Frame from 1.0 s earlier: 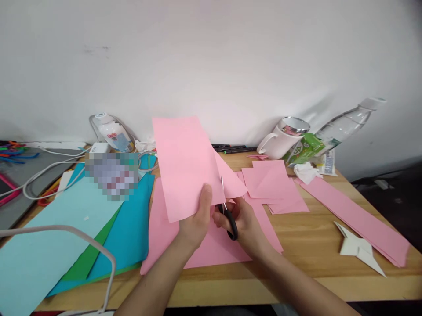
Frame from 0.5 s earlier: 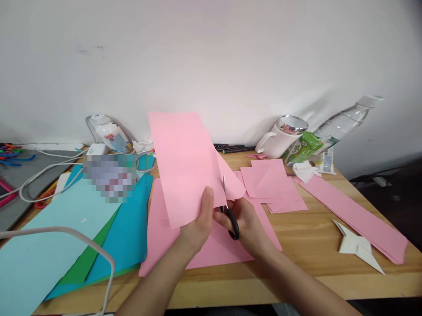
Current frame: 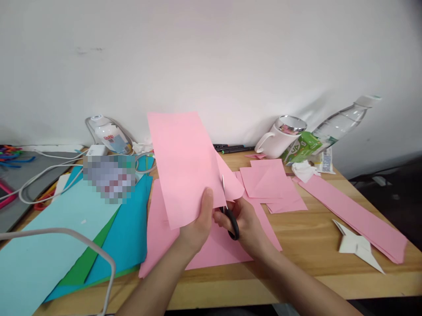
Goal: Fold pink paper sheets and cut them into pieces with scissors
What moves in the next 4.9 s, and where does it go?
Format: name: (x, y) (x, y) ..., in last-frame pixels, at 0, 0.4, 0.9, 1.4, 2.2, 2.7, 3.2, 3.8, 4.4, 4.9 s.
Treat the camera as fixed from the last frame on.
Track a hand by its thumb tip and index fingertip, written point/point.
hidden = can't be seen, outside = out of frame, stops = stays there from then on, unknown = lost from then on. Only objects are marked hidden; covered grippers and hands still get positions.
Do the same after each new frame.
creased pink paper sheet: (187, 169) (188, 168) (189, 169) (190, 168) (195, 169) stops
left hand: (211, 190)/(203, 180) (210, 190)/(209, 185) (210, 189)/(211, 187) (211, 189)/(210, 185) (214, 194)/(203, 179) (215, 195)/(206, 180) stops
right hand: (210, 216)/(218, 202) (210, 216)/(218, 206) (211, 215)/(220, 211) (210, 214)/(222, 216) (214, 211)/(211, 191) (214, 209)/(216, 178) (214, 208)/(219, 174) (216, 208)/(218, 179) stops

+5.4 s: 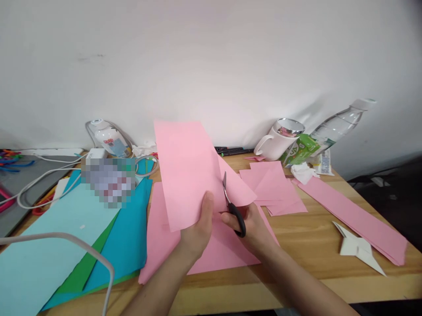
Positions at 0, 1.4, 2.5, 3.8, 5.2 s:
creased pink paper sheet: (191, 175) (202, 177) (210, 169) (185, 182) (186, 186)
black-handled scissors: (231, 207) (234, 209) (240, 201) (231, 203) (232, 203)
left hand: (213, 193)/(202, 182) (218, 198)/(209, 186) (213, 193)/(208, 180) (177, 176)/(172, 163) (180, 181)/(173, 164)
right hand: (216, 215)/(214, 187) (218, 211)/(219, 179) (225, 200)/(225, 199) (225, 214)/(229, 217) (226, 212)/(239, 220)

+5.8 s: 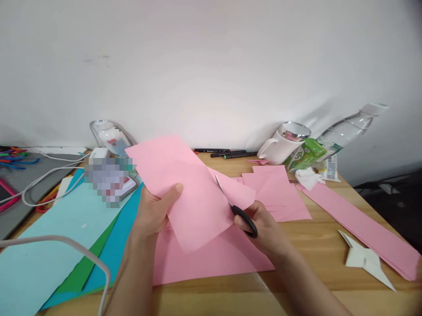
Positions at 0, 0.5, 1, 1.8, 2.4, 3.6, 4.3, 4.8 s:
creased pink paper sheet: (187, 189) (187, 189) (187, 190) (189, 189) (189, 190) (191, 193) stops
left hand: (181, 184)/(178, 172) (182, 184)/(175, 166) (182, 186)/(173, 165) (182, 185)/(175, 167) (182, 185)/(176, 169) (185, 187)/(182, 178) stops
right hand: (229, 220)/(242, 226) (228, 219)/(237, 228) (228, 219)/(239, 223) (228, 221)/(239, 225) (226, 221)/(236, 228) (227, 218)/(231, 212) (228, 219)/(232, 218) (227, 220)/(230, 216)

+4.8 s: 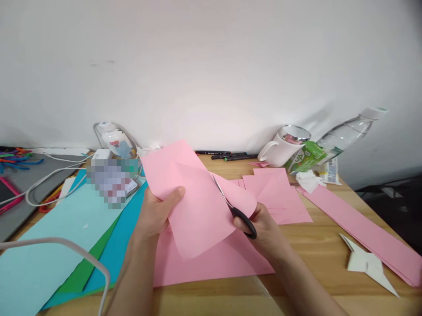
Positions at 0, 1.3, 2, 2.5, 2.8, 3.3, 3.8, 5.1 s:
right hand: (227, 222)/(231, 218) (226, 220)/(228, 215) (227, 219)/(226, 220) (228, 219)/(229, 224) (227, 219)/(229, 221) (228, 221)/(230, 224) (227, 221)/(234, 229) (226, 220)/(225, 217)

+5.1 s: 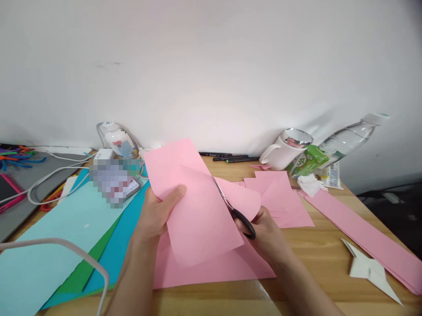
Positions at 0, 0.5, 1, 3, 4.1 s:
creased pink paper sheet: (195, 203) (194, 203) (194, 203) hidden (205, 168)
black-handled scissors: (234, 212) (234, 211) (233, 211) (257, 195) (262, 221)
right hand: (228, 222)/(227, 219) (230, 221)/(228, 222) (230, 222)/(227, 219) (245, 199)/(245, 186) (250, 213)/(257, 212)

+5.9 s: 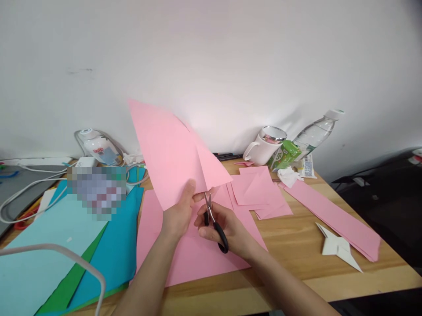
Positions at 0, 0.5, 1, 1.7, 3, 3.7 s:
creased pink paper sheet: (178, 156) (166, 156) (174, 142) (162, 146) (185, 150) (195, 159)
black-handled scissors: (214, 223) (209, 227) (209, 242) (197, 244) (236, 185) (244, 186)
large flat pink paper sheet: (194, 237) (194, 237) (194, 237) (209, 271) (208, 262) (208, 262)
left hand: (195, 179)/(196, 173) (190, 172)/(181, 161) (197, 163)/(189, 149) (186, 159)/(181, 151) (199, 175)/(189, 162) (217, 189)/(213, 186)
right hand: (199, 239)/(202, 220) (195, 246)/(199, 227) (192, 255)/(201, 242) (197, 245)/(192, 239) (222, 176)/(233, 180) (230, 178)/(239, 180)

